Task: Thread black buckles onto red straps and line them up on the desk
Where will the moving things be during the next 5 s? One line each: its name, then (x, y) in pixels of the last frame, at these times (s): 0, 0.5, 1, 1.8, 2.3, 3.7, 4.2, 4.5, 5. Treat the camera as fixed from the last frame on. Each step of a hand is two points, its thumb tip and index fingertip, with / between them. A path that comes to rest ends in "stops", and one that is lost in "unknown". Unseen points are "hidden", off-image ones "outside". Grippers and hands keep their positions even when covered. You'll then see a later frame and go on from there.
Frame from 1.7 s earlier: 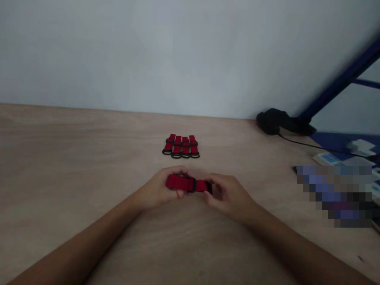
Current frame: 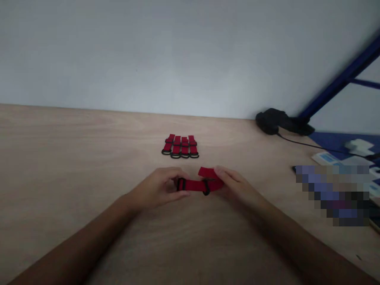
red strap: (199, 184) (195, 185) (195, 176) (200, 189) (195, 190) (204, 190) (201, 195) (204, 184) (200, 182)
black oval ring: (206, 188) (216, 183) (223, 172) (225, 169) (226, 168) (240, 152) stops
black slider buckle: (181, 184) (176, 183) (163, 176) (150, 186) (147, 184) (189, 187) (188, 195) (176, 181) (181, 180)
left hand: (189, 193)/(191, 182) (186, 193)/(187, 186) (172, 182)/(170, 182) (196, 191)/(199, 193) (190, 195)/(193, 193) (188, 195)/(192, 187) (190, 203)/(196, 196) (176, 189)/(180, 183) (182, 188)/(191, 175)
right hand: (211, 171)/(205, 179) (205, 189)/(206, 181) (219, 178)/(218, 173) (209, 175)/(212, 176) (222, 172)/(219, 160) (197, 197)/(196, 188) (201, 195)/(203, 202) (208, 183)/(210, 191) (206, 184)/(202, 183)

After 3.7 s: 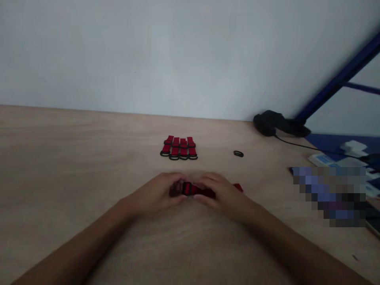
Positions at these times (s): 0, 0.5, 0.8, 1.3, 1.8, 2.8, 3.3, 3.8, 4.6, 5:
red strap: (202, 191) (198, 196) (202, 185) (200, 183) (204, 190) (195, 202) (202, 193) (226, 152) stops
black slider buckle: (188, 188) (186, 196) (175, 183) (179, 182) (210, 170) (232, 156) (242, 158) stops
red strap with black buckles: (167, 146) (167, 146) (167, 146) (167, 146) (167, 146) (167, 146) (167, 146) (167, 146) (159, 153) (158, 162)
left hand: (186, 197)/(190, 189) (188, 204)/(194, 197) (174, 190)/(178, 184) (180, 189)/(190, 177) (191, 196)/(197, 180) (190, 203)/(197, 188) (184, 188)/(195, 178) (185, 190)/(192, 184) (162, 165)/(166, 161) (152, 162)/(162, 156)
right hand: (196, 198)/(195, 189) (199, 196)/(202, 204) (207, 184)/(209, 193) (204, 185)/(201, 185) (211, 170)/(209, 169) (229, 164)/(232, 154) (202, 201)/(201, 187) (220, 163)/(222, 163) (221, 163)/(221, 164) (223, 163)/(220, 160)

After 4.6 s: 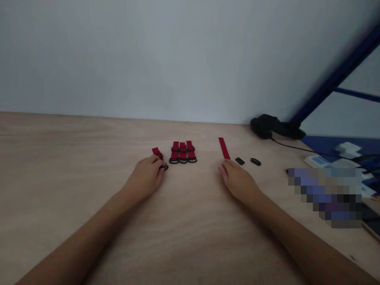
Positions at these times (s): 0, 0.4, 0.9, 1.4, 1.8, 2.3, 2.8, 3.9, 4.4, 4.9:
red strap with black buckles: (160, 157) (158, 166) (171, 182) (185, 188) (190, 189) (187, 192) (192, 199) (196, 204) (195, 203) (192, 196)
left hand: (162, 169)/(166, 165) (152, 167)/(162, 160) (173, 194)/(171, 182) (184, 196)/(194, 179) (190, 198)/(193, 188) (191, 200)/(195, 191) (192, 207)/(201, 196) (193, 211)/(203, 201) (198, 212)/(203, 199) (194, 209)/(194, 196)
right hand: (220, 166)/(220, 167) (222, 166)/(219, 164) (215, 170)/(213, 174) (196, 198)/(191, 184) (197, 195)/(192, 183) (194, 198)/(190, 190) (199, 196)/(200, 201) (198, 205)/(205, 207) (197, 205)/(203, 205) (200, 196)/(201, 197)

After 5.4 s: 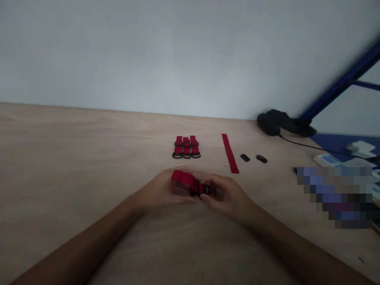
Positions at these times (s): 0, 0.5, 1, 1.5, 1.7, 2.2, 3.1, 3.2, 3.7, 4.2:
red strap with black buckles: (190, 184) (194, 187) (202, 193) (199, 195) (199, 190) (201, 182) (202, 184) (201, 183) stops
left hand: (196, 202)/(199, 183) (191, 197)/(200, 182) (197, 204)/(205, 191) (198, 206)/(210, 190) (198, 198)/(206, 186) (194, 180)/(191, 183) (194, 183)/(194, 185) (192, 181)/(192, 184) (194, 182)/(194, 184) (195, 184)/(196, 186)
right hand: (200, 197)/(198, 190) (209, 197)/(207, 192) (208, 189)/(217, 200) (202, 192)/(211, 203) (200, 192)/(202, 199) (202, 188)/(200, 189) (201, 189)/(193, 180) (202, 188)/(192, 179) (205, 188)/(199, 182) (203, 186)/(195, 178)

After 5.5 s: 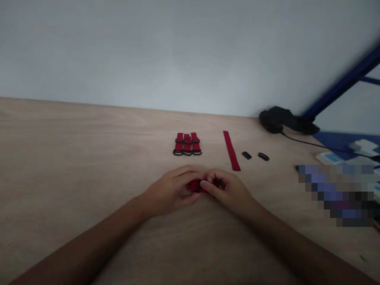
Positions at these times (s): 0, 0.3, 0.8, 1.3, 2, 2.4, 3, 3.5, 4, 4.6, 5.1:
red strap with black buckles: (197, 186) (204, 190) (202, 185) (200, 187) (195, 175) (199, 185) (198, 185) (198, 181) (196, 185) (192, 181) (197, 184)
left hand: (200, 194)/(206, 182) (202, 196)/(210, 183) (200, 192)/(197, 180) (202, 197)/(204, 178) (193, 182)/(190, 183) (197, 193)/(205, 176) (198, 189)/(205, 179) (199, 188)/(206, 175) (197, 189)/(206, 176) (193, 182)/(200, 178) (198, 191)/(208, 178)
right hand: (201, 182)/(208, 188) (204, 182)/(215, 195) (205, 188)/(203, 178) (212, 177)/(206, 176) (202, 182)/(203, 188) (206, 184)/(211, 190) (204, 184)/(206, 189) (204, 182)/(206, 185) stops

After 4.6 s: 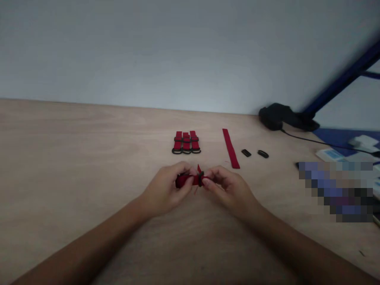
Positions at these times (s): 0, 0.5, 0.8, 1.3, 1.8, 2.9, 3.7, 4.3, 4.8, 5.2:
red strap with black buckles: (191, 180) (196, 183) (197, 184) (200, 187) (196, 182) (196, 183) (197, 187) (200, 183) (202, 181) (203, 188)
left hand: (193, 181)/(199, 176) (198, 189)/(208, 177) (197, 190)/(207, 177) (201, 191)/(211, 178) (201, 188)/(206, 173) (197, 187)/(208, 177) (198, 191)/(202, 185) (199, 184)/(196, 190) (196, 179)/(202, 172) (194, 179)/(199, 181)
right hand: (205, 179)/(204, 181) (204, 180)/(205, 183) (203, 181)/(205, 182) (203, 181)/(207, 185) (204, 178)/(208, 183) (202, 179)/(208, 183) (199, 196)/(197, 181) (202, 187)/(201, 174) (210, 180)/(200, 175) (208, 182)/(199, 179)

